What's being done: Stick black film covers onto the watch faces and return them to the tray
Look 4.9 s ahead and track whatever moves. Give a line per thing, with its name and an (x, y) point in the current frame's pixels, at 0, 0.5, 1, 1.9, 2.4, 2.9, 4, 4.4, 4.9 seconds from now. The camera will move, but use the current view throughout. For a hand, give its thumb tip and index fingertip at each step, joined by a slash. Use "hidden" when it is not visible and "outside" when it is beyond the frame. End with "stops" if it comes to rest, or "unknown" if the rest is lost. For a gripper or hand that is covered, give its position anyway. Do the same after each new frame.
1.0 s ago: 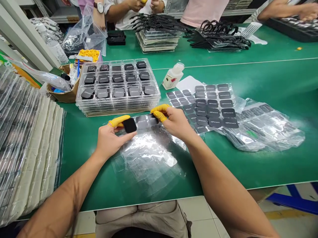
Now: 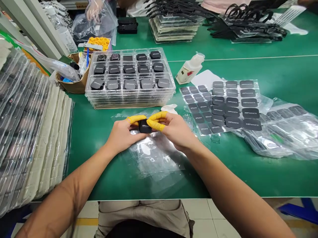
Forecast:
black square watch face: (145, 126) (145, 127) (145, 128) (149, 84) (136, 68) (127, 57) stops
black square watch face: (115, 57) (115, 57) (115, 57) (115, 57) (116, 66) (118, 82) (142, 123) (131, 123) (140, 121)
black film cover: (146, 127) (145, 128) (145, 128) (148, 84) (136, 67) (127, 56) stops
small white wiping cloth: (169, 108) (169, 108) (169, 108) (169, 108) (169, 108) hidden (167, 109) (136, 120) (159, 109)
left hand: (150, 136)/(146, 119) (150, 137)/(147, 119) (150, 138)/(147, 119) (143, 129)/(143, 118) (140, 129)/(144, 119) (146, 128)/(140, 116) (149, 132)/(140, 118) (147, 134)/(141, 120) (148, 131)/(141, 116)
right hand: (144, 125)/(148, 121) (145, 125)/(149, 122) (144, 125)/(148, 123) (141, 72)/(144, 76) (111, 63)/(117, 61) (116, 83)/(130, 81) (169, 111)/(171, 107) (145, 121)/(142, 121) (156, 114)/(155, 106)

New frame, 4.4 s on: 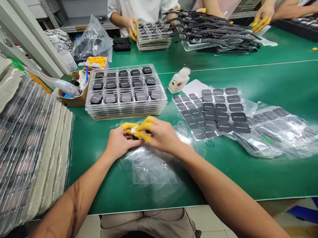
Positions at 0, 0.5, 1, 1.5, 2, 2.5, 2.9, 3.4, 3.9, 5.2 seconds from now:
black square watch face: (130, 133) (138, 131) (137, 129) (136, 129) (140, 134) (140, 134) (140, 134) (140, 133) (111, 77) (112, 75)
black square watch face: (99, 75) (99, 75) (99, 75) (99, 75) (99, 75) (99, 75) (99, 75) (99, 75) (99, 75) (137, 132)
black film cover: (149, 132) (149, 132) (150, 126) (149, 129) (140, 134) (140, 134) (140, 134) (140, 132) (112, 77) (112, 75)
small white wiping cloth: (134, 131) (156, 120) stops
left hand: (145, 143)/(139, 129) (146, 140)/(139, 126) (146, 139)/(136, 123) (146, 137)/(136, 125) (146, 142)/(140, 127) (146, 142)/(140, 128) (147, 142)/(140, 128) (147, 144)/(142, 129) (137, 138)/(141, 129) (146, 141)/(138, 127)
right hand: (142, 131)/(140, 131) (153, 124)/(151, 116) (150, 123)/(150, 122) (152, 124)/(153, 125) (139, 132)/(144, 128) (139, 131)/(144, 128) (138, 131)/(144, 128) (136, 130)/(140, 126) (105, 74)/(110, 73) (138, 129)/(138, 131)

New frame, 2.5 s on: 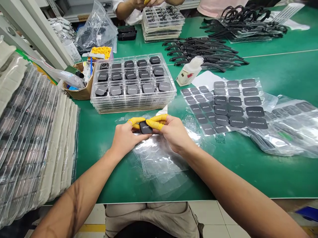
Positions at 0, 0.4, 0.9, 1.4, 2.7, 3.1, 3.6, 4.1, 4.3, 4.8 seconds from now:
black square watch face: (146, 128) (145, 127) (144, 126) (113, 66) (116, 65) stops
black square watch face: (104, 65) (104, 65) (104, 65) (104, 65) (142, 126) (143, 126) (138, 129) (147, 129) (150, 133) (152, 136)
black film cover: (146, 128) (146, 127) (145, 125) (114, 67) (116, 64) stops
small white wiping cloth: (162, 111) (162, 111) (162, 111) (162, 111) (162, 111) (162, 111) (140, 129) (175, 112) stops
left hand: (151, 136)/(146, 121) (152, 135)/(145, 121) (152, 138)/(147, 122) (142, 131)/(147, 122) (151, 134)/(143, 120) (152, 134)/(143, 121) (150, 137)/(145, 122) (152, 136)/(148, 123) (152, 141)/(151, 132) (154, 141)/(154, 133)
right hand: (145, 124)/(150, 121) (144, 124)/(150, 122) (142, 123)/(146, 119) (109, 64)/(114, 63) (144, 122)/(144, 124) (178, 112)/(178, 110) (151, 123)/(148, 122) (161, 114)/(156, 108) (155, 124)/(149, 120) (156, 119)/(156, 119)

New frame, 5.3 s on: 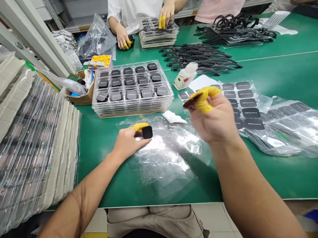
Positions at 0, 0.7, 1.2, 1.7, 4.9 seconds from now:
black square watch face: (147, 132) (147, 131) (146, 131) (146, 129) (80, 56)
black film cover: (191, 101) (146, 131) (146, 131) (145, 129) (70, 51)
right hand: (182, 100)/(180, 102) (145, 127)/(149, 126) (145, 127)/(150, 126) (142, 129)/(150, 121) (72, 59)/(73, 57)

